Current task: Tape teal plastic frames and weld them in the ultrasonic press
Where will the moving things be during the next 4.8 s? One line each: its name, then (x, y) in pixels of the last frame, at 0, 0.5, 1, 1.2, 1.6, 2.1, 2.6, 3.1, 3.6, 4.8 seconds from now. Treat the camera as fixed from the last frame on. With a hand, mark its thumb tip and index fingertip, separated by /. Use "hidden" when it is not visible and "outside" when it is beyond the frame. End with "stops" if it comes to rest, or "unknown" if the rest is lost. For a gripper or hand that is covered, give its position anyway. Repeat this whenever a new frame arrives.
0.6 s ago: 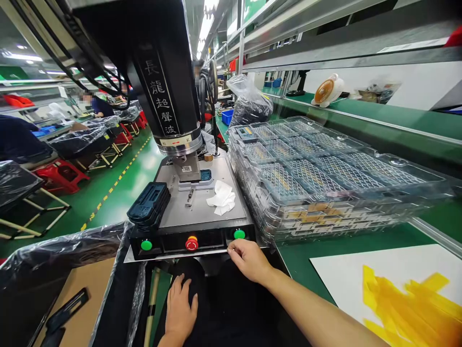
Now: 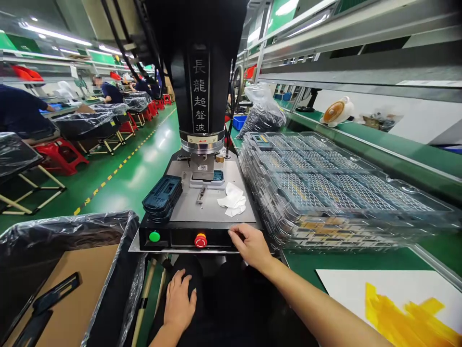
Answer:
teal plastic frame: (213, 176) (213, 176) (205, 174) (204, 174) (195, 264) (207, 295) (194, 294) (195, 286) (268, 158) (272, 159)
left hand: (190, 289)/(191, 277) (186, 290)/(189, 278) (186, 287)/(190, 275) (185, 288)/(189, 276) (181, 281)/(168, 257) (197, 285)/(198, 292) (179, 270)/(180, 262) (170, 264)/(177, 260) (173, 274)/(177, 273) (179, 282)/(182, 280)
right hand: (232, 232)/(230, 235) (211, 183)/(215, 179) (206, 178)/(208, 181) (204, 181)/(206, 183) (206, 267)/(209, 271) (218, 288)/(214, 282) (202, 287)/(196, 280) (213, 312)/(200, 275) (267, 174)/(284, 158) (229, 230)/(229, 225)

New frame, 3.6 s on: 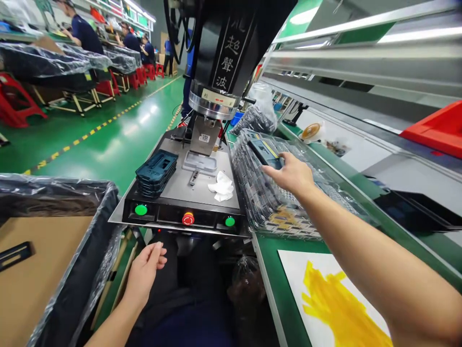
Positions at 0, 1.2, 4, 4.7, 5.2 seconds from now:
teal plastic frame: (157, 166) (157, 166) hidden (178, 270) (194, 270)
right hand: (263, 167)/(279, 156) (227, 208)/(226, 204) (319, 274)/(314, 280) (212, 242)/(211, 241) (210, 260)/(203, 255)

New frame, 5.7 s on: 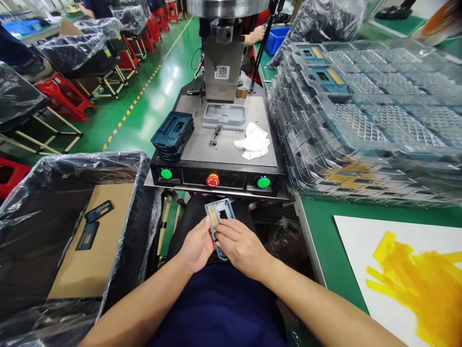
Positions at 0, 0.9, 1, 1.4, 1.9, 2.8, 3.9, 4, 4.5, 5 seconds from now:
teal plastic frame: (222, 227) (223, 132) (225, 125) (225, 111) (225, 112) stops
yellow tape strip: (214, 218) (219, 138) (222, 130) (222, 114) stops
left hand: (212, 216)/(220, 212) (203, 218)/(206, 218) (203, 219)/(205, 220) (198, 216)/(203, 217) (199, 215)/(203, 216) (191, 196)/(180, 177) (200, 228)/(199, 219) stops
right hand: (219, 242)/(212, 238) (238, 149)/(236, 127) (238, 138)/(238, 120) (236, 119)/(234, 110) unknown

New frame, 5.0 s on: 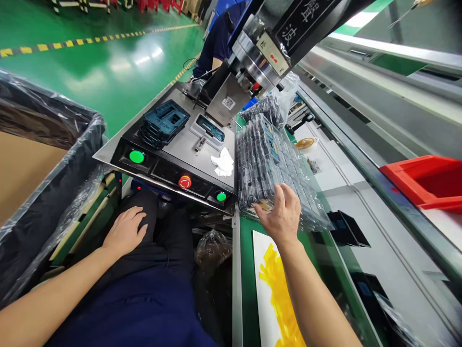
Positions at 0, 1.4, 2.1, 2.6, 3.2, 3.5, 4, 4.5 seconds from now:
teal plastic frame: (210, 127) (210, 127) (210, 127) (210, 127) (210, 127) (210, 125) (215, 130) (206, 189)
left hand: (146, 224)/(146, 215) (145, 225)/(146, 214) (145, 224)/(145, 215) (145, 224)/(146, 215) (147, 223)/(149, 215) (147, 221)/(151, 213) (146, 218)/(149, 212) (177, 206)/(172, 177)
right hand: (257, 202)/(276, 184) (245, 208)/(253, 190) (240, 211)/(245, 193) (233, 212)/(236, 196) (220, 143)/(219, 140) (212, 132)/(213, 132) (213, 139)/(213, 140) (216, 194)/(213, 200)

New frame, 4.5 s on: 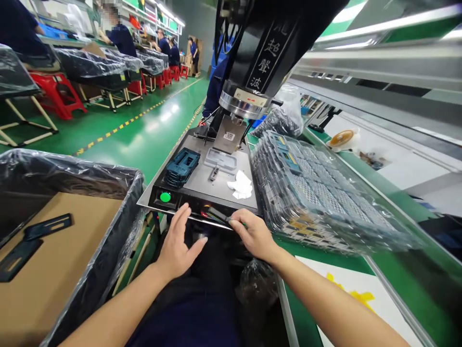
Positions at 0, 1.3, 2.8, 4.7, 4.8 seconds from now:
teal plastic frame: (222, 217) (210, 253) (295, 146) stops
teal plastic frame: (183, 163) (183, 163) (183, 163) hidden (184, 253)
yellow tape strip: hidden (212, 243) hidden (298, 145) (298, 145)
left hand: (199, 237)/(191, 210) (204, 231)/(206, 235) unknown
right hand: (231, 220)/(231, 226) (230, 280)/(223, 241) (297, 143)/(306, 150) (330, 286)/(332, 275) (332, 285)/(333, 275)

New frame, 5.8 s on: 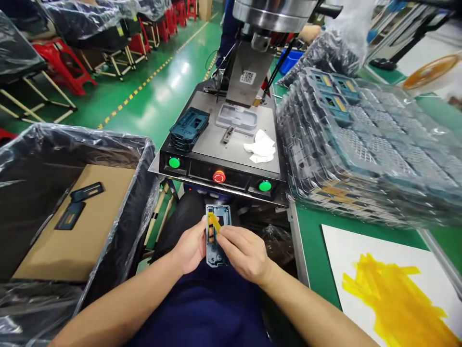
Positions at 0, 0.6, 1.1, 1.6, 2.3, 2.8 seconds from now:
teal plastic frame: (218, 234) (214, 220) (232, 150) (243, 117) (238, 115) (239, 112)
yellow tape strip: (214, 223) (209, 220) (223, 154) (236, 118) (233, 117) (233, 113)
left hand: (209, 216)/(222, 218) (212, 217)/(215, 212) (205, 214)/(205, 212) (196, 213)/(200, 213) (195, 209)/(201, 210) (187, 199)/(188, 192)
right hand: (226, 247)/(214, 240) (213, 244)/(218, 217) (238, 168)/(240, 140) (245, 126)/(247, 117) (241, 120)/(240, 113) (236, 167)/(233, 161)

